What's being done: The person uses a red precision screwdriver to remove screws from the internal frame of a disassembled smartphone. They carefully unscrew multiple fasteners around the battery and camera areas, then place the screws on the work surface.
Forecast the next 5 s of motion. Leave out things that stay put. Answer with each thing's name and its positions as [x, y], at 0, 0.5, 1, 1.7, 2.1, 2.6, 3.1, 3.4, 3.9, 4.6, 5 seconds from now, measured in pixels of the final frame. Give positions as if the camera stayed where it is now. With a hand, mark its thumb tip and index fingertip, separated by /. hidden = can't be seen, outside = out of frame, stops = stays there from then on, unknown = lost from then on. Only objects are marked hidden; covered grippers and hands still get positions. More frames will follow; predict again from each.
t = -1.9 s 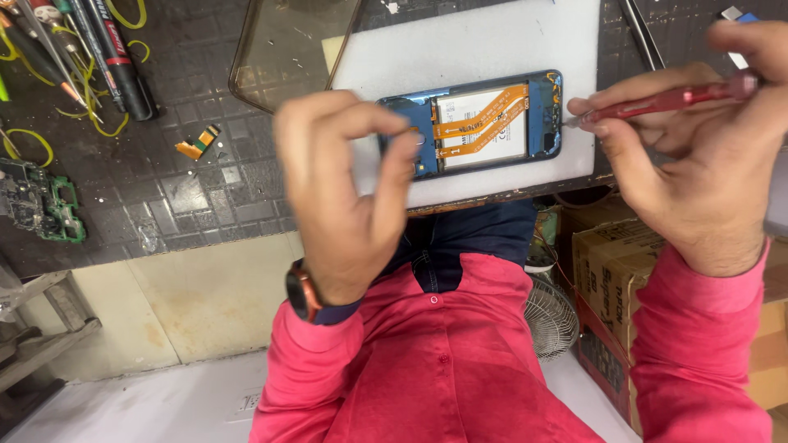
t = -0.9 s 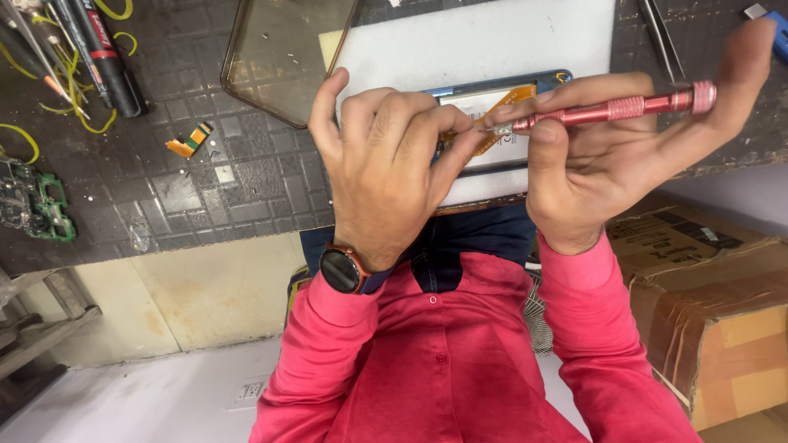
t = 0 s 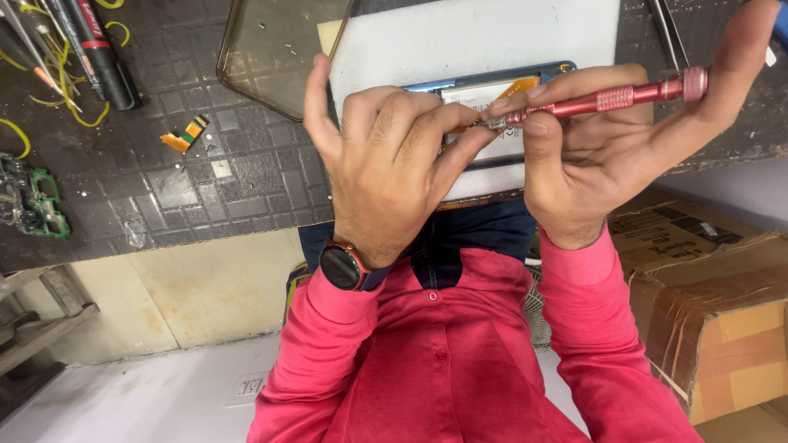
red precision screwdriver: [593, 102] [684, 122] [679, 129] [657, 91] [659, 93] [662, 111] [605, 156] [616, 142] [639, 133] [629, 121] [621, 118]
left hand: [478, 130]/[458, 115] [481, 134]/[462, 93] [483, 131]/[468, 92] [478, 131]/[463, 93] [477, 132]/[465, 93] [477, 131]/[465, 92] [477, 131]/[465, 91] [475, 131]/[463, 94] stops
right hand: [545, 104]/[761, 62] [636, 131]/outside [639, 140]/outside [624, 108]/outside [621, 107]/outside [617, 116]/outside [566, 136]/[660, 156] [582, 137]/[631, 135] [608, 147]/[649, 108] [618, 131]/[660, 99] [612, 139]/[668, 127]

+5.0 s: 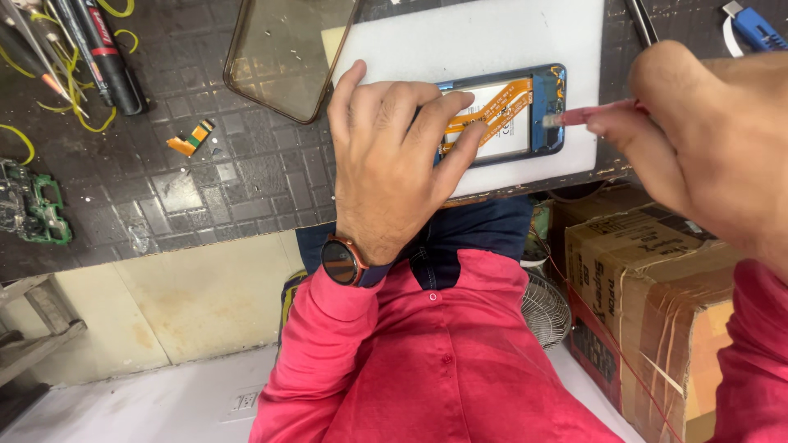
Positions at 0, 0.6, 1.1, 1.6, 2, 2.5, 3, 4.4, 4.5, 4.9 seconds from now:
red precision screwdriver: [609, 113] [628, 115] [616, 127] [623, 126] [619, 117] [617, 112] [612, 110] [648, 226] [645, 230] [614, 171]
left hand: [474, 126]/[462, 97] [475, 128]/[463, 98] [470, 125]/[460, 97] [428, 117]/[408, 104] [301, 66]/[275, 45] [273, 56]/[260, 55] [218, 74]/[240, 87] [484, 171]/[484, 195] [480, 170]/[487, 191] [367, 156]/[408, 154]
right hand: [602, 134]/[654, 121] [597, 123]/[656, 103] [588, 135]/[644, 107] [598, 136]/[637, 108] [580, 131]/[627, 100] [587, 124]/[632, 83] [564, 114]/[631, 67] [547, 202]/[652, 188] [541, 207]/[580, 186] [515, 167]/[701, 125]

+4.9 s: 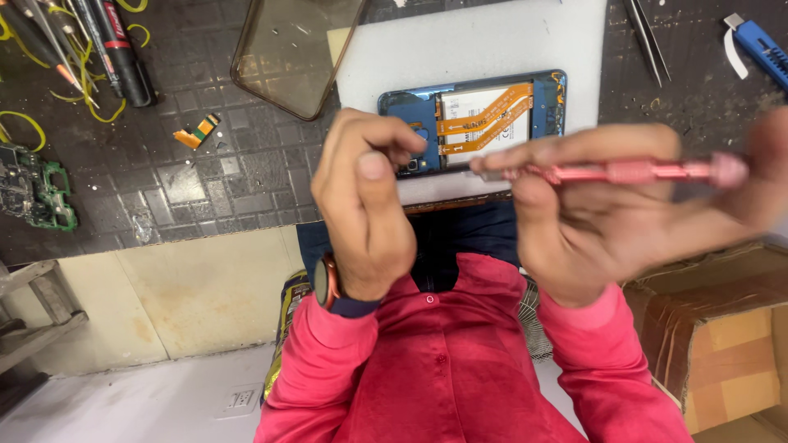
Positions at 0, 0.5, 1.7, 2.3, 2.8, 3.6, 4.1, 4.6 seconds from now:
red precision screwdriver: [612, 171] [510, 129] [489, 147] [490, 140] [491, 135] [477, 136] hidden hidden
left hand: [372, 146]/[412, 149] [361, 134]/[385, 137] [357, 139]/[384, 141] [345, 139]/[382, 140] [333, 142]/[372, 141] stops
right hand: [516, 165]/[697, 127] [453, 129]/[569, 86] [440, 143]/[522, 133] [440, 153]/[445, 140] [474, 152]/[533, 128] [463, 150]/[522, 126] [451, 160]/[483, 133] [458, 161]/[528, 130]

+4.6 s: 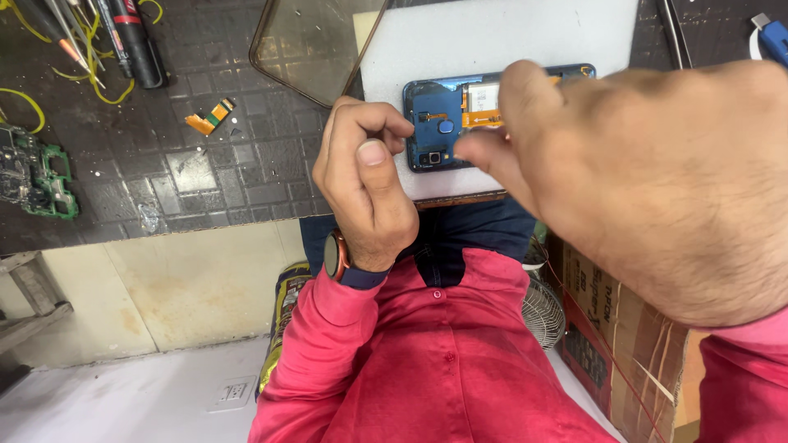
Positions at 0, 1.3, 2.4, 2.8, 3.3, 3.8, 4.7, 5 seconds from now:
red precision screwdriver: hidden [487, 134] [493, 129] [490, 130] [486, 132] [480, 136] [555, 116] [552, 113]
translucent brown phone case: [319, 36] [319, 36] [319, 36] [319, 36] [319, 36] [319, 36] [335, 18] [335, 17]
right hand: [492, 158]/[569, 128] [486, 148]/[535, 112] [490, 149]/[545, 100] [493, 156]/[525, 117] [497, 157]/[554, 121] [501, 167]/[545, 126] [517, 108]/[588, 90] [515, 107]/[585, 84]

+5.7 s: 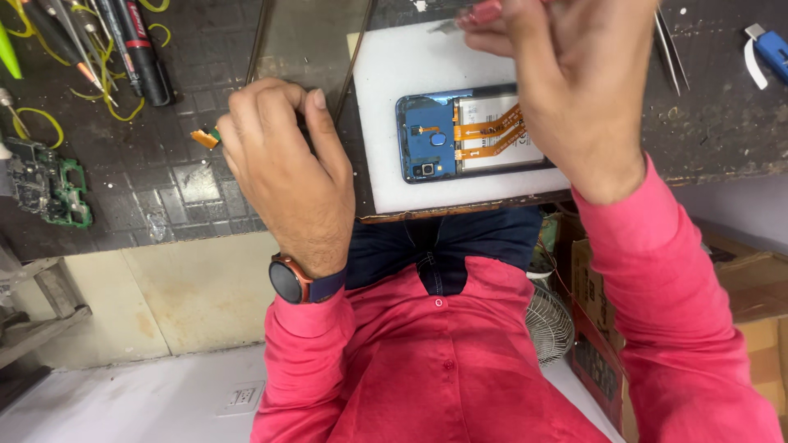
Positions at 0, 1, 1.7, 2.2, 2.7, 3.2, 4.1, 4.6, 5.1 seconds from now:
red precision screwdriver: [489, 12] hidden [530, 38] [525, 45] [523, 46] [468, 43] [465, 46] [469, 50] [472, 52]
translucent brown phone case: [310, 43] [297, 51] [297, 61] stops
left hand: [311, 97]/[302, 103] [313, 97]/[293, 108] [445, 118]/[431, 93] [439, 111]/[431, 102] [410, 119]/[417, 94] [353, 137]/[375, 104] [357, 138]/[378, 107] [390, 148]/[390, 94] [387, 157]/[366, 107]
right hand: [518, 3]/outside outside [508, 49]/outside [501, 50]/outside [500, 49]/outside [455, 50]/outside [453, 59]/[500, 3] [452, 65]/[512, 4] [456, 60]/outside

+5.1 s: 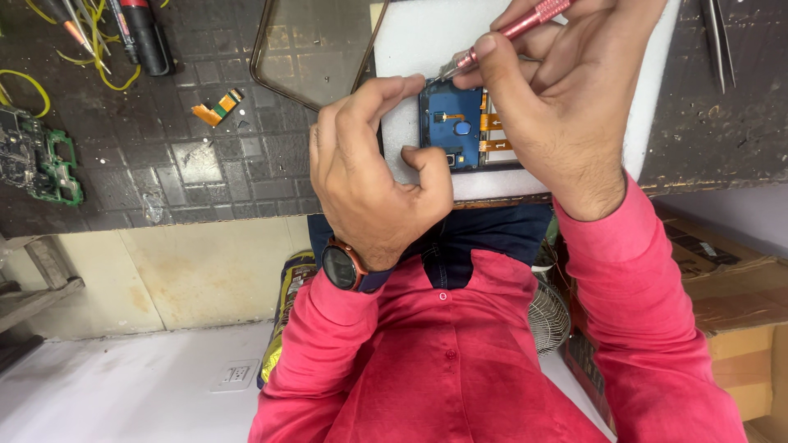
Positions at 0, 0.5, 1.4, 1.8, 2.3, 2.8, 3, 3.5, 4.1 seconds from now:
red precision screwdriver: [511, 31] [509, 26] [530, 45] [517, 39] [505, 38] [504, 38] [505, 38] [502, 77] hidden
right hand: [492, 39]/outside [493, 41]/outside [486, 70]/outside [491, 58]/outside [491, 56]/outside [493, 57]/outside [492, 58]/[565, 0] [459, 86]/[498, 34] [437, 85]/[424, 54]

